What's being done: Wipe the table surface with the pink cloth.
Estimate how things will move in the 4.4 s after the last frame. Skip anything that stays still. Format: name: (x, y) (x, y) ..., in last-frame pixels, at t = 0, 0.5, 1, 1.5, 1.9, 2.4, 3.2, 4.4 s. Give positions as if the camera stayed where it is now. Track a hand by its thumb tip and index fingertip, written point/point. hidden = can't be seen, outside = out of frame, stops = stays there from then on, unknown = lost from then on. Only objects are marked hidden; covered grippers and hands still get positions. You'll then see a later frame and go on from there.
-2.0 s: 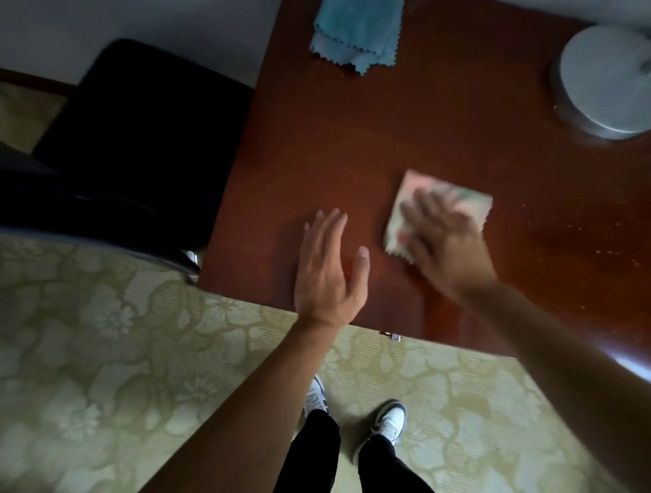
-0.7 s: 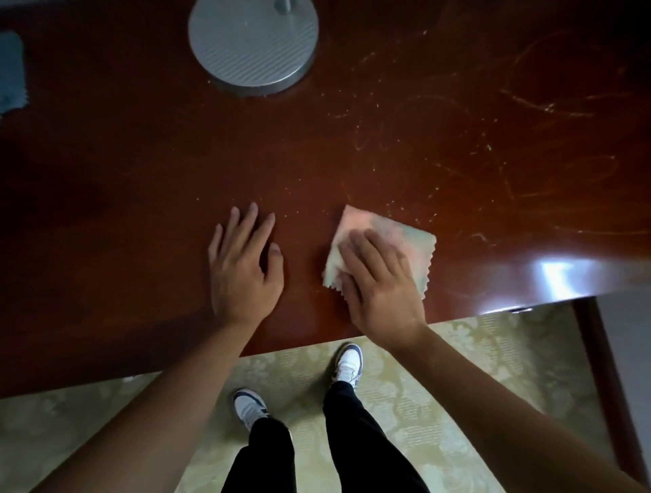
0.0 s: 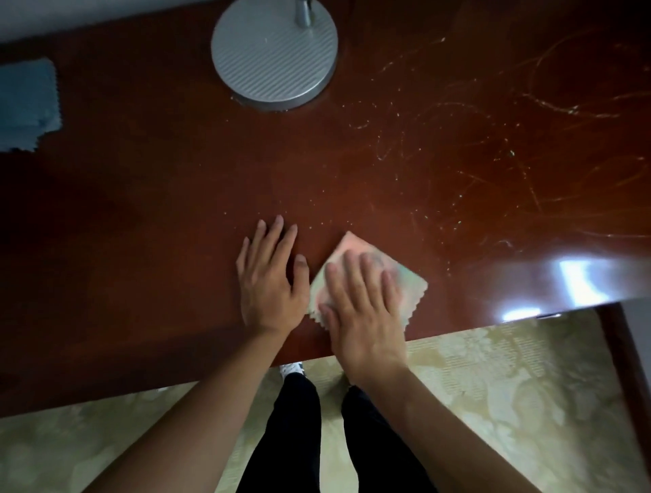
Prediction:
pink and pale green cloth: (366, 286) (328, 243) (273, 246) (277, 252) (235, 232) (212, 150) (176, 149) (166, 245)
left hand: (296, 254)/(289, 227) (265, 265)/(264, 231) (193, 231)/(182, 201) (189, 228)/(187, 203) (177, 221)/(178, 202) (178, 219)/(175, 203) (131, 267)/(130, 260) (79, 326)/(90, 309)
right hand: (327, 301)/(334, 263) (299, 257)/(301, 225) (246, 264)/(242, 234) (258, 271)/(245, 242) (211, 254)/(202, 229) (192, 157)/(185, 139) (145, 154)/(139, 142) (138, 260)/(137, 239)

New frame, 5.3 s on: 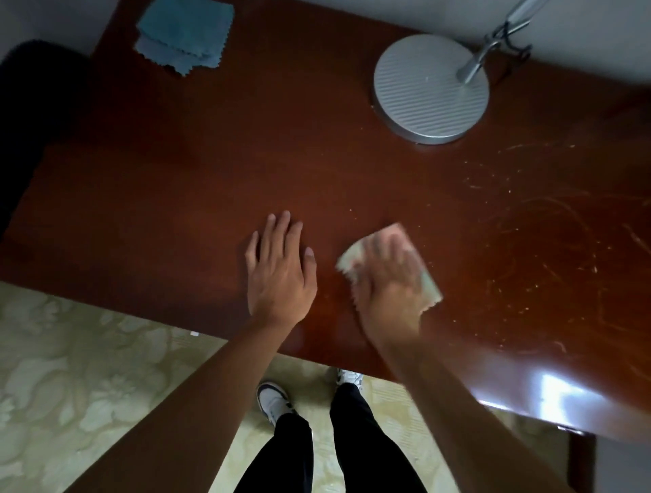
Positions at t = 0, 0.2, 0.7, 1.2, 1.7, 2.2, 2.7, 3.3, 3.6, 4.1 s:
pink and pale green cloth: (390, 272) (425, 309) (444, 265) (416, 299) (426, 274) (413, 272) (428, 292) (423, 253) (415, 306) (374, 309)
right hand: (365, 263)/(373, 241) (395, 307)/(398, 278) (419, 253)/(419, 237) (388, 295)/(384, 278) (405, 266)/(401, 252) (384, 270)/(380, 255) (396, 298)/(385, 280) (401, 254)/(378, 246) (385, 311)/(375, 291) (346, 311)/(342, 294)

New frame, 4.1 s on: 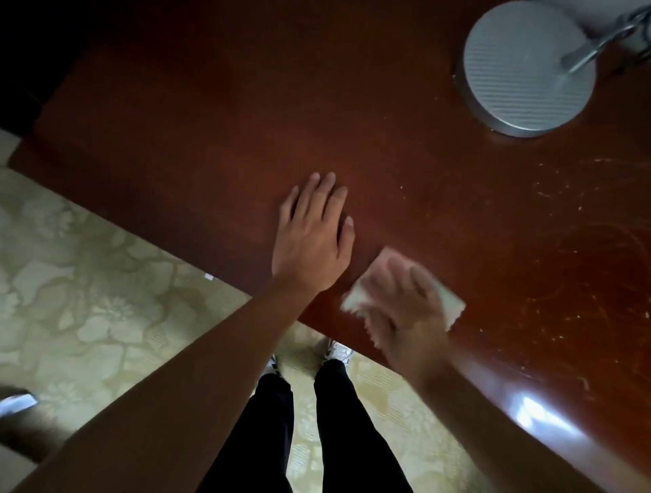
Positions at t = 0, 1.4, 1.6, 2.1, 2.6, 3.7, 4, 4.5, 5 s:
pink and pale green cloth: (402, 298) (514, 233) (492, 260) (419, 211) (389, 191) (360, 90) (386, 230) (403, 128) (355, 335)
left hand: (345, 215)/(337, 187) (343, 216)/(336, 190) (341, 218)/(334, 191) (341, 213)/(332, 187) (339, 217)/(332, 189) (339, 219)/(338, 192) (326, 216)/(325, 202) (317, 215)/(318, 195) (312, 277)/(315, 252)
right hand: (373, 293)/(371, 274) (490, 220)/(491, 204) (467, 251)/(468, 232) (390, 213)/(389, 186) (365, 188)/(358, 167) (333, 89)/(326, 69) (361, 234)/(351, 215) (376, 133)/(369, 111) (330, 349)/(313, 324)

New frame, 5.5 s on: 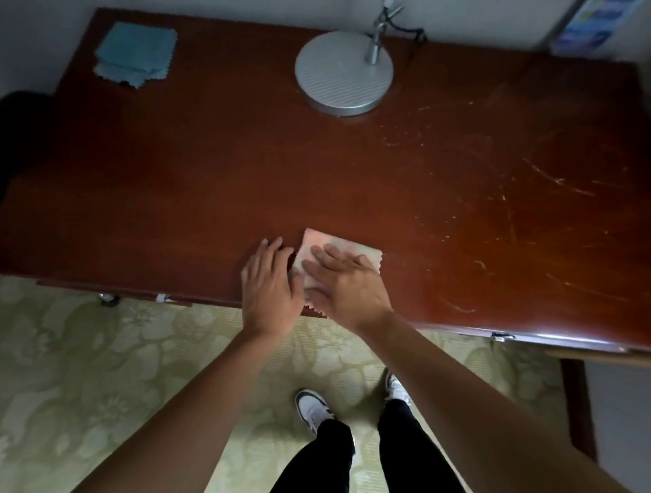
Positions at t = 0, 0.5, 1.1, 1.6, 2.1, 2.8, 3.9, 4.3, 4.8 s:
pink and pale green cloth: (336, 270) (445, 281) (422, 264) (423, 261) (413, 258) (408, 269) (389, 288) (404, 282) (388, 215)
left hand: (293, 268)/(288, 253) (398, 262)/(388, 248) (350, 249)/(341, 231) (352, 248)/(346, 230) (350, 246)/(347, 231) (343, 247)/(349, 232) (344, 250)/(349, 236) (343, 253)/(349, 239) (341, 251)/(346, 230)
right hand: (308, 289)/(310, 266) (436, 264)/(433, 255) (401, 265)/(404, 233) (397, 256)/(404, 237) (396, 248)/(396, 233) (386, 268)/(375, 250) (371, 297)/(365, 266) (386, 287)/(376, 265) (364, 217)/(359, 203)

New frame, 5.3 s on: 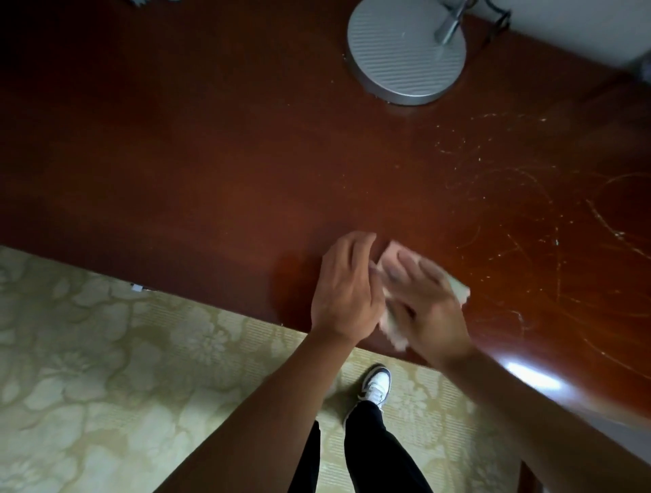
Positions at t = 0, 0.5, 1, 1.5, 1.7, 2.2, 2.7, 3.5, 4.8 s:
pink and pale green cloth: (417, 294) (410, 292) (609, 364) (625, 369) (496, 334) (532, 306) (499, 312) (497, 312) (464, 282)
left hand: (365, 263)/(370, 238) (364, 261)/(361, 241) (591, 345)/(593, 339) (546, 318)/(554, 305) (450, 283)/(452, 260) (378, 258)/(392, 229) (422, 251)/(422, 230) (431, 257)/(423, 234) (440, 262)/(431, 237)
right hand: (389, 290)/(378, 272) (384, 284)/(381, 265) (590, 353)/(575, 334) (611, 353)/(607, 331) (474, 326)/(476, 304) (516, 288)/(516, 273) (473, 301)/(487, 278) (473, 297)/(474, 280) (443, 272)/(437, 253)

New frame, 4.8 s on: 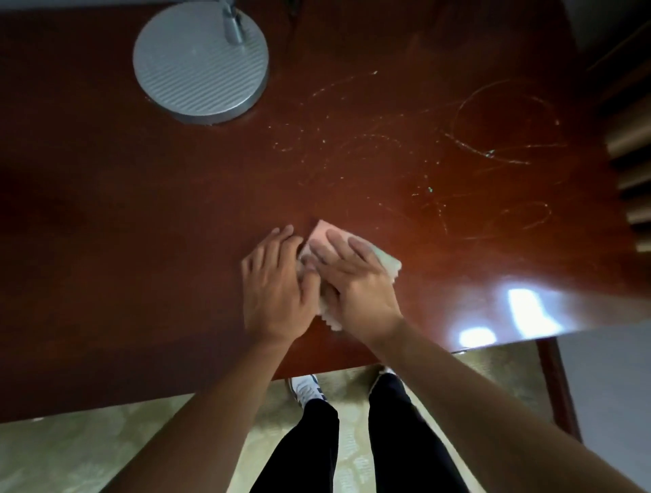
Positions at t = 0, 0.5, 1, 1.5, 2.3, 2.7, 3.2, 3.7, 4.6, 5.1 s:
pink and pale green cloth: (346, 272) (421, 256) (500, 244) (502, 240) (594, 214) (596, 208) (504, 190) (447, 184) (388, 245) (396, 202)
left hand: (309, 266)/(299, 242) (392, 244)/(395, 221) (456, 234)/(460, 205) (463, 223)/(469, 208) (501, 222)/(503, 207) (496, 223)/(502, 211) (382, 251)/(381, 227) (290, 264)/(289, 242) (297, 264)/(294, 243) (297, 262)/(288, 244)
right hand: (320, 273)/(311, 255) (398, 257)/(391, 233) (479, 246)/(469, 225) (474, 241)/(468, 227) (568, 208)/(565, 192) (583, 195)/(571, 185) (478, 187)/(468, 174) (422, 179)/(425, 167) (366, 245)/(361, 225) (374, 207)/(365, 189)

